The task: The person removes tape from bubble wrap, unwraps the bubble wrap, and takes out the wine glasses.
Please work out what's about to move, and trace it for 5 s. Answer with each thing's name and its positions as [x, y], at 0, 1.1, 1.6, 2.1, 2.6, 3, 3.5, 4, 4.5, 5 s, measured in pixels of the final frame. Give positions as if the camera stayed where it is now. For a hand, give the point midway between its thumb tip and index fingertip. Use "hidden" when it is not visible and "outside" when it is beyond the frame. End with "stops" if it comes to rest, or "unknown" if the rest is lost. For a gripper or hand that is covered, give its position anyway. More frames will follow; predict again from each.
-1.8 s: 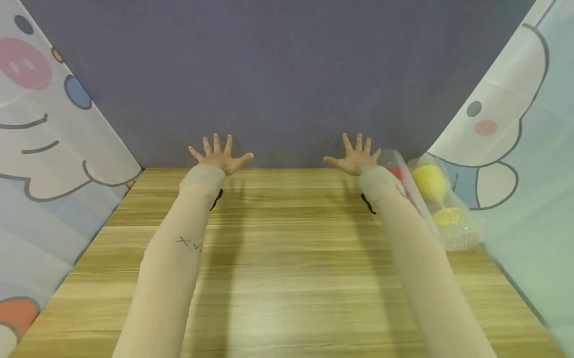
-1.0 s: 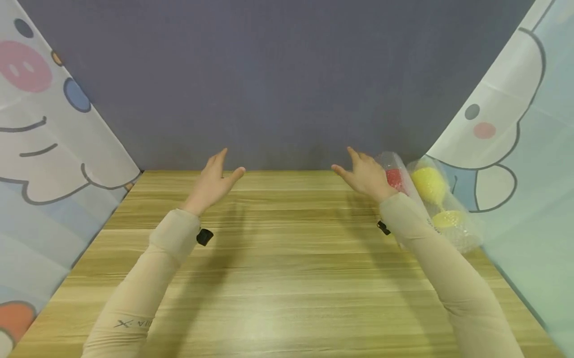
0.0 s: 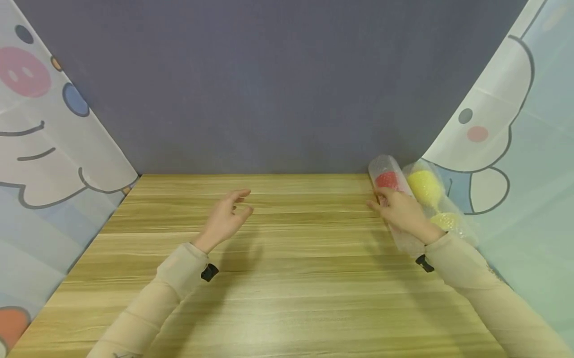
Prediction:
red plastic wine glass: [388, 184] [388, 184] [385, 187] [382, 191] [378, 194] [364, 195] [355, 197] [355, 198] [356, 197] [346, 201]
clear bubble wrap sheet: [396, 191] [396, 191] [393, 195] [390, 199] [387, 204] [373, 206] [364, 208] [365, 209] [366, 209] [354, 213]
left hand: [247, 200] [257, 216] [258, 221] [260, 222] [264, 225] [271, 228] [300, 230] [341, 213] [351, 216] [340, 218]
right hand: [374, 196] [417, 190] unknown

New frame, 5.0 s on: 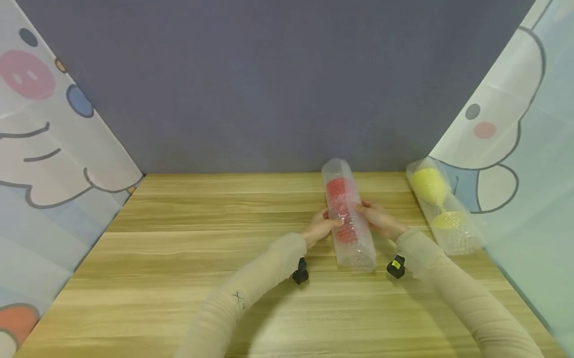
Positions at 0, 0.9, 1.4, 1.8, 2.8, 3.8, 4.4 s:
red plastic wine glass: [340, 202] [307, 206] [294, 208] stops
clear bubble wrap sheet: [347, 215] [314, 220] [299, 222] stops
left hand: [342, 218] [307, 222] [291, 223] [289, 223] [291, 207] [295, 208] [296, 209]
right hand: [358, 206] [323, 212] [307, 216] [304, 217] [303, 215] [295, 208] [300, 210]

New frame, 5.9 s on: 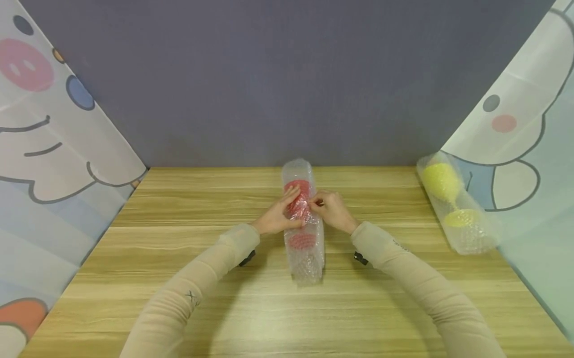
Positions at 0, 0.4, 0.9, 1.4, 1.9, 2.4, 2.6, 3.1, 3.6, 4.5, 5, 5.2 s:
clear bubble wrap sheet: [303, 221] [303, 220] [304, 221] [304, 220] [301, 220] [302, 221] [304, 220] [310, 221] stops
right hand: [309, 206] [311, 206] [311, 205] [313, 205] [314, 203] [315, 202] [317, 203] [331, 204] [342, 200] [323, 222] [329, 224] [331, 224]

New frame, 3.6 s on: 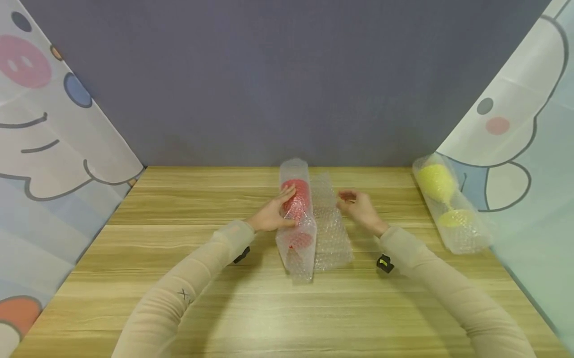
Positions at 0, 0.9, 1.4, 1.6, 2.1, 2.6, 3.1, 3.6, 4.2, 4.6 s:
red plastic wine glass: [297, 203] [298, 203] [298, 203] [296, 202] [294, 202] [290, 202] [286, 202] [283, 202] [275, 202] [275, 202]
clear bubble wrap sheet: [310, 221] [311, 221] [312, 220] [311, 220] [310, 220] [309, 220] [307, 220] [305, 220] [298, 220] [293, 220]
left hand: [296, 207] [297, 207] [293, 206] [290, 206] [299, 220] [299, 248] [289, 254] [278, 250] [249, 249] [232, 251]
right hand: [339, 199] [320, 222] [326, 224] stops

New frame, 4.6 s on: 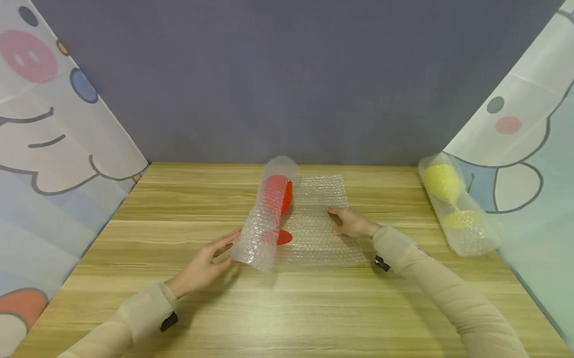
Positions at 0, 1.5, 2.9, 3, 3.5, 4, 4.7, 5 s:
clear bubble wrap sheet: [296, 219] [296, 218] [281, 219] stops
left hand: [235, 249] [242, 242] [206, 251] [203, 251] [186, 228] [198, 235] [205, 244] [206, 245]

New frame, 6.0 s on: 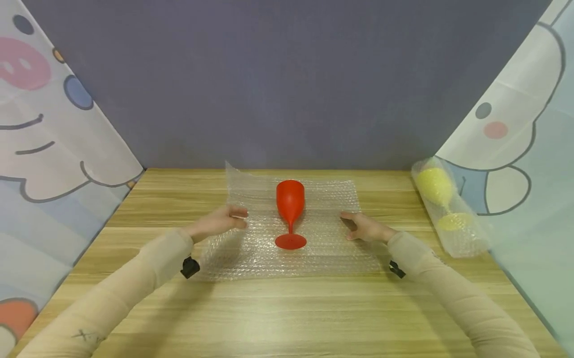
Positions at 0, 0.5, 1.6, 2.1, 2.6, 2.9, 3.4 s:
red plastic wine glass: [291, 206] [291, 206] [293, 206] [293, 205] [287, 202] [287, 197] [286, 193]
left hand: [244, 220] [279, 200] [294, 195] [294, 195] [291, 191] [290, 186] [291, 180]

